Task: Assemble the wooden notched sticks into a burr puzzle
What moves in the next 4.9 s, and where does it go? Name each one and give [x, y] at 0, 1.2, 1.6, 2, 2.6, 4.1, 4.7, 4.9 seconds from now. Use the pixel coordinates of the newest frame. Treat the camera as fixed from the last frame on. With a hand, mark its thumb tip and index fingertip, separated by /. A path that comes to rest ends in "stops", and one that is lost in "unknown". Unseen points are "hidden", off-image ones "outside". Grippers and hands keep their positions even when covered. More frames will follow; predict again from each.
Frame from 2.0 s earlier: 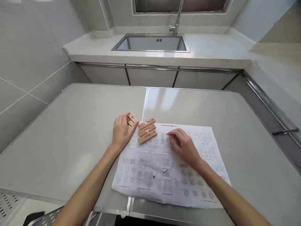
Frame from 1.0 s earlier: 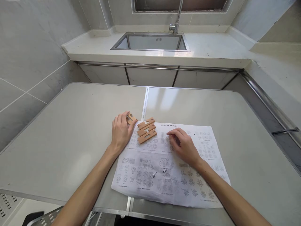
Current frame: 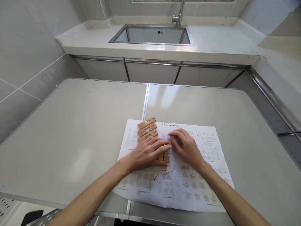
light wooden notched stick: [161, 157] [158, 143] [158, 140] [160, 142] [163, 145] [159, 133] [166, 138] [165, 141]
light wooden notched stick: [166, 156] [165, 155] [171, 148] [171, 143] [168, 143] [177, 128] [166, 141] [167, 143]
left hand: [169, 166]/[173, 148] [162, 159]/[163, 136] [162, 155]/[161, 132] [163, 155]/[162, 131] [166, 158]/[165, 134] [159, 135]/[165, 132] [167, 147]/[173, 141] [170, 154]/[167, 130]
right hand: [173, 137]/[169, 137] [166, 154]/[162, 147] [171, 148]/[172, 149] [175, 141]/[177, 152] [174, 144]/[167, 148] [177, 132]/[173, 124] [174, 140]/[170, 141] [173, 139]/[169, 141]

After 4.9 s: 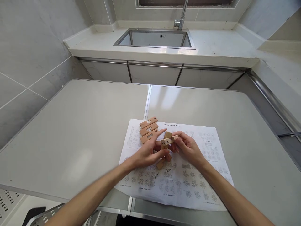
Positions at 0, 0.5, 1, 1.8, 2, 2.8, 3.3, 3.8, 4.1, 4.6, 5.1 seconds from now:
light wooden notched stick: [166, 139] [165, 141] [165, 141] [166, 142] [167, 145] [167, 147] [168, 148] [168, 150] [166, 145] [164, 143] [166, 146]
left hand: [171, 152]/[168, 129] [172, 156]/[167, 134] [171, 153]/[168, 134] [171, 156]/[169, 134] [172, 159]/[170, 136] [166, 145]/[169, 148] [173, 159]/[172, 142] [173, 164]/[172, 141] [173, 158]/[168, 136] [171, 155]/[167, 135] [173, 160]/[168, 142]
right hand: [174, 137]/[170, 140] [169, 144]/[169, 141] [169, 144]/[170, 141] [171, 142]/[172, 144] [171, 142]/[172, 144] [167, 148]/[164, 151] [170, 142]/[168, 148] [171, 141]/[168, 145] [176, 135]/[168, 139] [168, 147]/[167, 139] [169, 145]/[166, 143]

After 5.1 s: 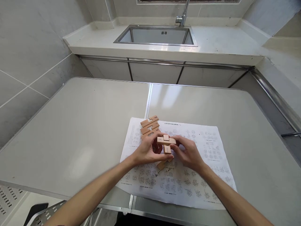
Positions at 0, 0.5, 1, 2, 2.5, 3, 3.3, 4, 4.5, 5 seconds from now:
light wooden notched stick: [167, 145] [166, 143] [161, 136] [165, 141] [166, 145] [165, 152] [165, 151] [165, 146] [165, 145] [167, 147]
light wooden notched stick: [166, 141] [166, 139] [161, 133] [164, 137] [168, 142] [169, 148] [169, 146] [163, 142] [161, 139] [162, 146]
light wooden notched stick: [164, 164] [164, 164] [165, 158] [172, 144] [173, 149] [172, 153] [172, 152] [169, 145] [170, 142] [169, 147]
left hand: [174, 159]/[169, 141] [173, 156]/[168, 138] [168, 146]/[165, 131] [169, 149]/[166, 132] [166, 149]/[172, 139] [164, 152]/[173, 144] [165, 152]/[173, 143] [166, 149]/[169, 137] [172, 160]/[171, 136] [172, 163]/[173, 137]
right hand: [170, 144]/[167, 142] [169, 142]/[167, 142] [165, 161]/[167, 155] [172, 140]/[174, 152] [171, 144]/[180, 157] [169, 149]/[180, 160] [169, 147]/[178, 161] [168, 147]/[176, 160] [170, 144]/[170, 147] [171, 144]/[177, 160]

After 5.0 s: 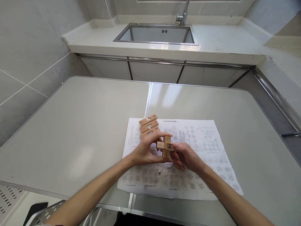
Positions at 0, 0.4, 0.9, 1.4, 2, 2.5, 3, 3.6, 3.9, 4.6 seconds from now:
light wooden notched stick: [166, 147] [189, 124] [200, 120] [200, 119] [198, 115] stops
light wooden notched stick: [161, 146] [190, 122] [204, 121] [203, 121] [201, 114] stops
light wooden notched stick: [169, 147] [190, 127] [200, 123] [198, 122] [197, 117] stops
flat brown notched slat: [148, 120] [148, 120] [148, 120] [148, 120] [149, 122] [151, 123] [159, 131] [160, 126] [159, 122] [165, 125]
flat brown slotted slat: [149, 132] [149, 132] [149, 132] [149, 132] [149, 132] [149, 132] [165, 154] [165, 147] [188, 118] [185, 117]
left hand: [172, 163]/[173, 137] [162, 138]/[162, 126] [154, 130]/[152, 121] [154, 134]/[152, 120] [148, 125]/[145, 118] [147, 124]/[142, 126] [156, 133]/[152, 136] [154, 126]/[152, 132] [152, 123]/[154, 129] [160, 130]/[160, 133]
right hand: [171, 144]/[177, 160] [192, 127]/[188, 137] [202, 120]/[199, 126] [202, 119]/[197, 125] [204, 119]/[198, 125] [185, 127]/[184, 133] [162, 150]/[160, 146] [163, 148]/[165, 149] [182, 126]/[175, 129] [176, 133]/[173, 119]

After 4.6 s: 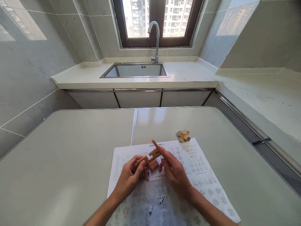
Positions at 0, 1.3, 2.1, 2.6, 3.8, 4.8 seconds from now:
flat brown notched slat: [150, 156] [152, 156] [152, 158] [152, 158] [142, 151] [148, 161]
flat brown notched slat: [153, 165] hidden hidden hidden [150, 166] [158, 155]
flat brown slotted slat: [160, 152] [146, 157] [146, 159] [146, 159] [141, 152] [147, 159]
left hand: [147, 161]/[149, 163] [147, 162]/[148, 167] [146, 162]/[146, 168] [146, 163]/[145, 169] [138, 155]/[142, 158] [143, 165]/[147, 166]
right hand: [163, 161]/[158, 147] [156, 172]/[148, 160] [155, 174]/[147, 161] [155, 173]/[148, 162] [155, 168]/[152, 169] [163, 161]/[162, 170]

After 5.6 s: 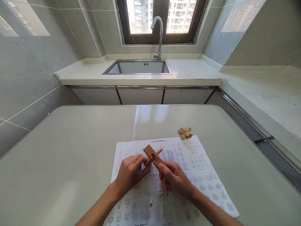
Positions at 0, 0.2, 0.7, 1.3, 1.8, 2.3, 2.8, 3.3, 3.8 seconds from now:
flat brown notched slat: [154, 157] [154, 157] [153, 158] [153, 158] [152, 157] [153, 158] [154, 155] [163, 145] [176, 139]
flat brown notched slat: [154, 158] [154, 158] [154, 158] [152, 158] [150, 158] [150, 159] [153, 156] [163, 145] [176, 139]
flat brown slotted slat: [154, 158] [154, 158] [154, 157] [152, 157] [151, 157] [152, 157] [156, 153] [165, 143] [175, 137]
left hand: [148, 162]/[146, 168] [148, 162]/[146, 168] [148, 162]/[145, 168] [147, 162]/[145, 164] [146, 164]/[149, 157] [146, 164]/[149, 158] [147, 165]/[148, 167] [147, 162]/[147, 163] [146, 163]/[149, 165]
right hand: [159, 164]/[161, 178] [159, 165]/[162, 179] [158, 164]/[162, 179] [155, 165]/[159, 178] [156, 163]/[158, 180] [155, 164]/[156, 174] [158, 158]/[157, 169] [168, 149]/[163, 156] [178, 142]/[176, 145]

